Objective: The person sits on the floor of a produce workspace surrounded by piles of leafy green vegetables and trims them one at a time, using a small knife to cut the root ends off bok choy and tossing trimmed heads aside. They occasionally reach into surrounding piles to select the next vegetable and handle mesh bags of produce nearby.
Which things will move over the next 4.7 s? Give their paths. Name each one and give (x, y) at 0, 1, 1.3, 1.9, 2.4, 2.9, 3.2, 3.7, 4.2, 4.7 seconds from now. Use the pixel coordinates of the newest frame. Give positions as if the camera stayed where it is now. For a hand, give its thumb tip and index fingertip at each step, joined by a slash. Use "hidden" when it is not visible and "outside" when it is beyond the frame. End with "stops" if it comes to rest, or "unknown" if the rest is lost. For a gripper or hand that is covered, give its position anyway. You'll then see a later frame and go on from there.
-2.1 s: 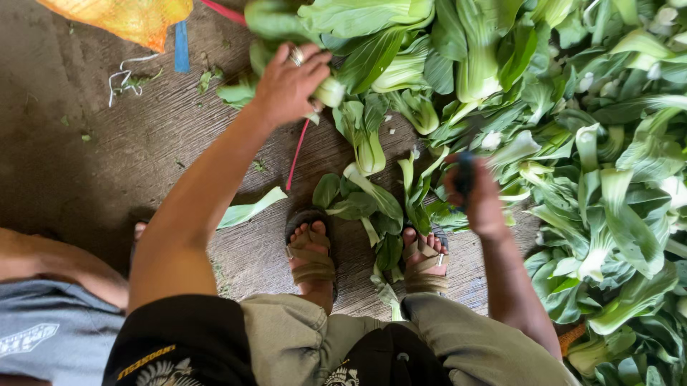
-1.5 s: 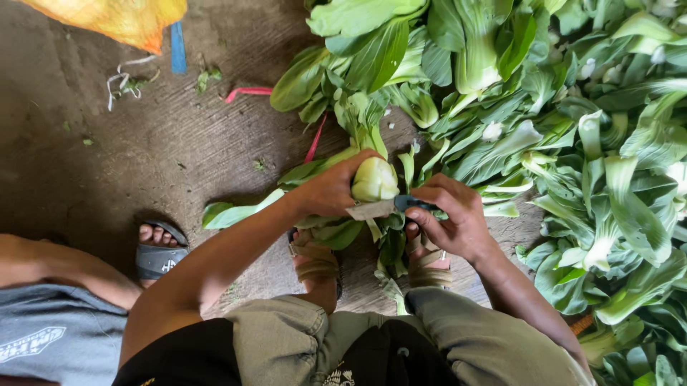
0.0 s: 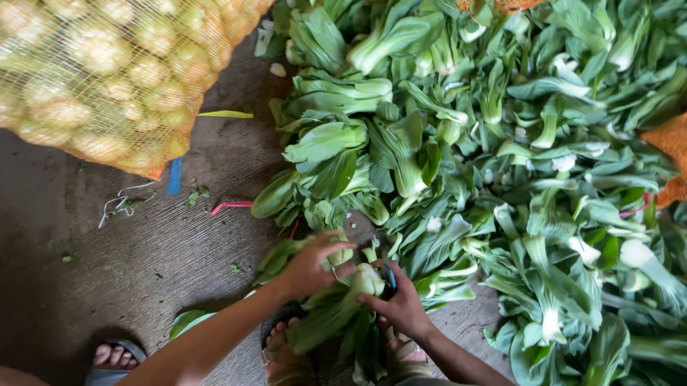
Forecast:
blue-handled knife: (389, 277) (390, 288) (445, 268) (457, 255) (420, 269) (407, 204) (400, 164) (346, 238) (414, 157) (376, 165)
bok choy head: (346, 298) (343, 322) (377, 257) (394, 253) (363, 295) hidden hidden hidden hidden hidden
bok choy head: (327, 143) (327, 143) (327, 143) (327, 143) (319, 160) (321, 162) (335, 166) (331, 221) (320, 219) (351, 196)
left hand: (349, 267)/(352, 246) (321, 253)/(320, 241) (289, 198)/(289, 188) (325, 178)/(325, 124) (300, 192)/(298, 181) (335, 160)/(307, 150) (343, 180)/(325, 145) (341, 247)/(323, 199) (342, 237)/(315, 195) (368, 228)/(342, 180)
right hand: (364, 301)/(371, 270) (374, 318)/(383, 276) (428, 261)/(417, 267) (418, 266)/(437, 241) (396, 293)/(404, 254) unknown

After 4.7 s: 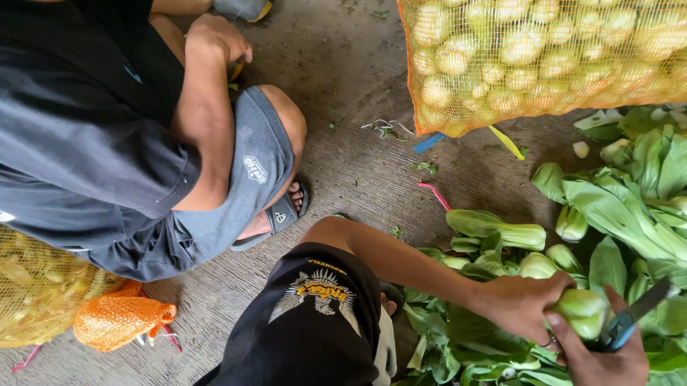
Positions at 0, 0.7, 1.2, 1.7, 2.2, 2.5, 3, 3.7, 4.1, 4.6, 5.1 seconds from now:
blue-handled knife: (628, 320) outside outside outside hidden (624, 337) (606, 326) (557, 280) (625, 272) (613, 286) (652, 331)
bok choy head: (577, 313) outside outside hidden hidden hidden hidden hidden hidden hidden hidden
bok choy head: (499, 229) (499, 229) (529, 241) (499, 224) (469, 209) (511, 245) (579, 190) (560, 244) (542, 267) (565, 297) (582, 306)
left hand: (551, 348)/(568, 290) (486, 278)/(501, 255) (525, 258)/(535, 223) (524, 228)/(522, 186) (491, 207)/(490, 176) (522, 227)/(538, 204) (562, 226)/(568, 174) (538, 282)/(562, 221) (518, 298)/(550, 248) (547, 270)/(575, 259) (524, 296)/(560, 236)
right hand: (565, 322)/(600, 297) outside outside (486, 379)/(492, 342) outside (617, 343)/(614, 324) (623, 347)/(593, 346) (563, 300)/(601, 314) (614, 289)/(630, 314) (533, 303)/(587, 277) (555, 327)/(597, 292)

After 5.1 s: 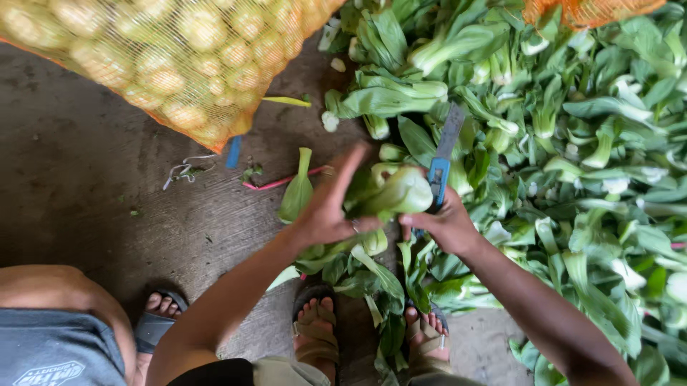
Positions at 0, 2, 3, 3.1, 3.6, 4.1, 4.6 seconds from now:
blue-handled knife: (441, 166) hidden (508, 208) (539, 196) (404, 193) (438, 157) (468, 178)
bok choy head: (393, 171) (393, 171) (393, 171) (393, 171) (397, 175) (427, 144) (409, 194)
left hand: (369, 214)/(351, 152) (293, 178)/(302, 191) (373, 254)/(377, 247) (372, 279)/(370, 269) (369, 291)/(369, 275) (372, 235)/(370, 212) (400, 201)/(395, 169)
right hand: (399, 217)/(402, 168) (398, 262)/(381, 226) (506, 219)/(505, 219) (530, 203)/(531, 204) (395, 204)/(397, 185) (413, 177)/(426, 136) (431, 204)/(430, 164)

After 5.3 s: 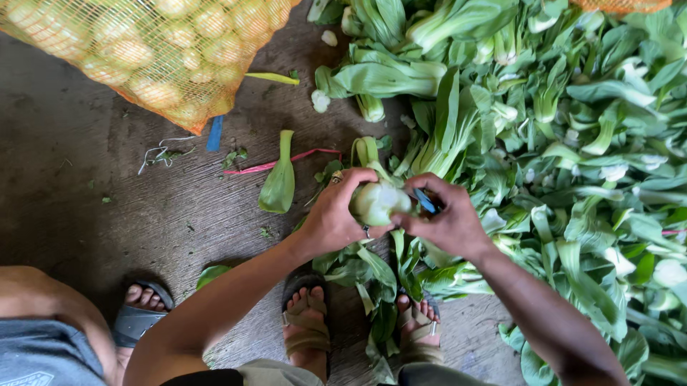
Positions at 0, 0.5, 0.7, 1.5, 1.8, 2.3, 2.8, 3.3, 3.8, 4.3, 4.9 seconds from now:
blue-handled knife: (423, 199) (415, 193) (416, 188) (381, 212) (375, 217) (373, 211) (439, 189) (510, 170) (546, 136) (457, 164) (437, 185)
bok choy head: (377, 204) (372, 216) (375, 216) (346, 206) (353, 204) (354, 209) (364, 203) (453, 175) (494, 187) (418, 197) (397, 203)
left hand: (388, 229)/(375, 178) (372, 239)/(385, 201) (367, 228)/(387, 201) (353, 214)/(351, 178) (361, 226)/(354, 181) (358, 229)/(354, 191) (366, 231)/(357, 178) (364, 227)/(359, 215) (433, 232)/(439, 190) (410, 229)/(407, 171) (386, 232)/(386, 195)
right hand: (395, 219)/(405, 196) (391, 235)/(391, 211) (397, 223)/(399, 213) (398, 225)/(406, 210) (388, 229)/(393, 216) (393, 220)/(395, 204) (424, 201)/(412, 179) (456, 196)/(453, 163) (536, 201)/(474, 146) (441, 206)/(429, 165) (408, 213)/(409, 173)

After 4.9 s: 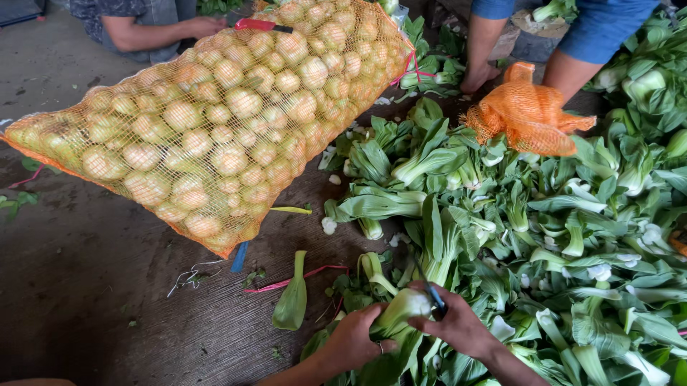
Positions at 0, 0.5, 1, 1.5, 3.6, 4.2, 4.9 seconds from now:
blue-handled knife: (434, 297) (479, 271) (478, 270) (479, 274) (472, 295) (582, 312) (431, 297)
bok choy head: (399, 315) (432, 292) (432, 292) (426, 298) hidden hidden hidden
large bok choy head: (438, 247) (438, 247) (438, 247) (438, 247) (438, 247) (438, 247) (457, 246)
left hand: (394, 347)/(390, 310) (375, 373)/(378, 359) (368, 380)/(373, 363) outside/(375, 375) unknown
right hand: (411, 326)/(407, 287) (446, 288)/(451, 267) (444, 290)/(449, 267) (452, 282)/(454, 276) (455, 298)/(448, 295) (573, 313)/(576, 306) (449, 295)/(415, 280)

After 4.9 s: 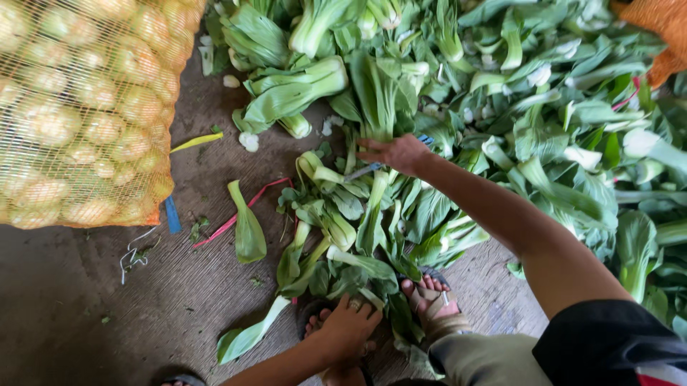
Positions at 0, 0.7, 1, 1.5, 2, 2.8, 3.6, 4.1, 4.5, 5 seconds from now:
blue-handled knife: (378, 165) (449, 115) (399, 163) (369, 180) (361, 194) (348, 191) (347, 188) (362, 180) (369, 188) (387, 191)
large bok choy head: (378, 107) (332, 165) (251, 239) (270, 258) (264, 248) (279, 232) (289, 222) (265, 248) (271, 258) (261, 233)
left hand: (371, 348)/(377, 314) (346, 227)/(298, 183) (362, 226)/(318, 157) (345, 239)/(317, 191) (343, 241)/(301, 197) (326, 233)/(294, 196) (305, 195)/(300, 179) (343, 225)/(289, 201) (349, 238)/(299, 185) (320, 238)/(276, 198)
right hand: (395, 155)/(358, 156) (413, 165)/(405, 94) (374, 204)/(355, 153) (351, 204)/(343, 189) (352, 214)/(348, 204) (345, 217)/(347, 207) (336, 208)/(338, 191) (343, 212)/(340, 197) (349, 214)/(348, 199) (366, 214)/(370, 200)

